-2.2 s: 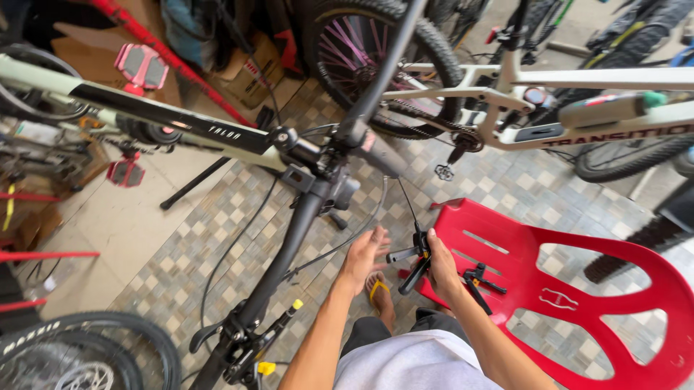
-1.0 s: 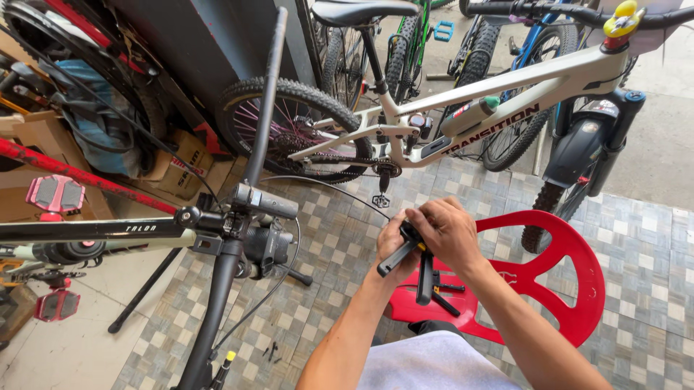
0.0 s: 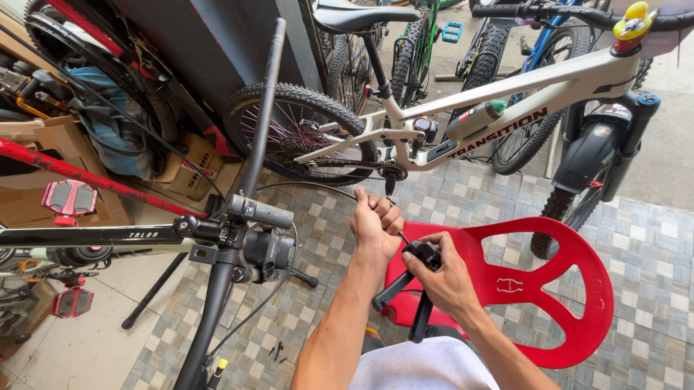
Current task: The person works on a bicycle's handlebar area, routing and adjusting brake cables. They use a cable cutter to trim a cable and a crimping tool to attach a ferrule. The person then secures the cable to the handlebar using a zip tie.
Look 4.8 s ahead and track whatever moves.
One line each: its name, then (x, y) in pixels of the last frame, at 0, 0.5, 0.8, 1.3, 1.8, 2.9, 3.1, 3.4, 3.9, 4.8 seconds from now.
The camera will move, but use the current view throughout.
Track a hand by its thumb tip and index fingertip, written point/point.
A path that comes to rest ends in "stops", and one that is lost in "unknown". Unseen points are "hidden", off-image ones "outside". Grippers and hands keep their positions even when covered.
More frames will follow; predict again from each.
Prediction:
black cable cutter: (415, 276) (461, 289) (454, 287) (446, 289) stops
black brake hose: (329, 188) (328, 186) (318, 182) (311, 189) (316, 192) (304, 228) (281, 246) (267, 265) (256, 271) (268, 274)
left hand: (355, 189)/(374, 204) (352, 181)/(368, 195) (348, 183)/(357, 191) (351, 213)/(356, 203) (351, 220)/(357, 209) (305, 253)/(325, 247) (271, 311)/(281, 289) (246, 345)/(252, 319) (234, 341)/(243, 325) (255, 339)/(255, 328)
right hand: (406, 256)/(420, 246) (451, 269)/(460, 261) (443, 269)/(455, 265) (440, 260)/(444, 259) (411, 222)/(412, 202) (325, 285)/(296, 274) (291, 301)/(267, 294) (254, 330)/(238, 320) (236, 339)/(223, 329) (265, 341)/(259, 331)

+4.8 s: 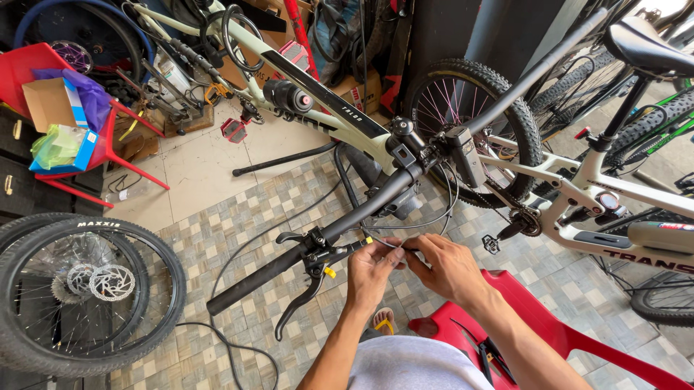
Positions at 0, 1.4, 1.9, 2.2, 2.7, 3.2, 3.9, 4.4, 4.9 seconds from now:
black brake hose: (449, 213) (444, 217) (435, 217) (441, 216) (439, 216) (438, 219) (450, 225) (437, 201) (443, 209)
left hand: (401, 250)/(401, 242) (358, 260)/(364, 256) (366, 249)/(377, 251) (384, 248)/(384, 245) (388, 248)/(389, 245) (376, 246)/(391, 250) (399, 225)/(418, 218) (377, 218)/(383, 211) (390, 226)/(382, 210)
right hand: (409, 257)/(409, 247) (393, 248)/(393, 237) (390, 252)/(388, 238) (394, 253)/(393, 238) (401, 260)/(400, 237) (400, 266)/(400, 250) (460, 235)/(450, 224) (394, 223)/(387, 208) (412, 235)/(410, 222)

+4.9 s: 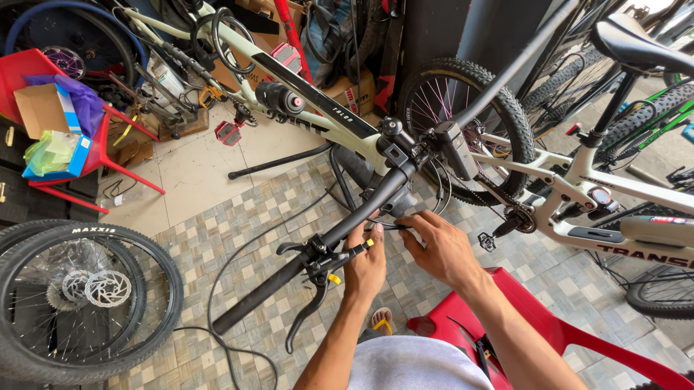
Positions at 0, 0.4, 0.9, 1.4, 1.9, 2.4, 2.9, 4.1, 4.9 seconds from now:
black brake hose: (433, 208) (401, 230) (396, 240) (398, 240) (402, 239) (397, 243) (425, 202) (438, 201) (419, 239)
left hand: (380, 227)/(372, 210) (378, 242)/(368, 225) (370, 261)/(362, 237) (371, 249)/(377, 244) (370, 255)/(369, 250) (268, 277)/(271, 280) (345, 281)/(324, 262) (367, 270)/(348, 265) (347, 289)/(333, 254)
right hand: (403, 235)/(400, 222) (413, 234)/(405, 220) (411, 243)/(395, 224) (412, 243)/(395, 225) (403, 257)/(399, 209) (402, 239)/(397, 235) (369, 259)/(363, 243) (384, 260)/(377, 251) (534, 297)/(526, 281)

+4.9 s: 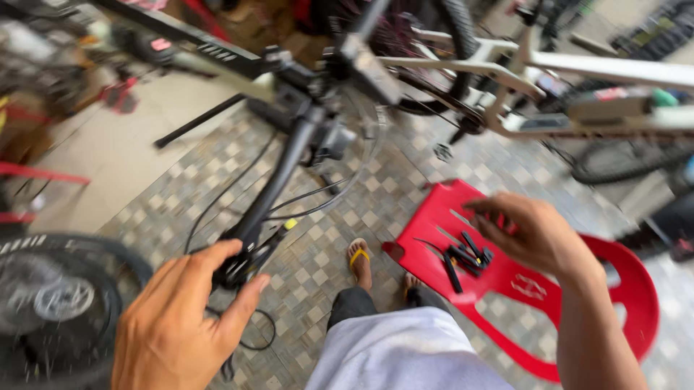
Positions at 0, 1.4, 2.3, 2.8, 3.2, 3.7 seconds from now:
left hand: (257, 280)/(228, 245) outside outside outside outside outside
right hand: (475, 222)/(466, 207) outside outside outside outside outside

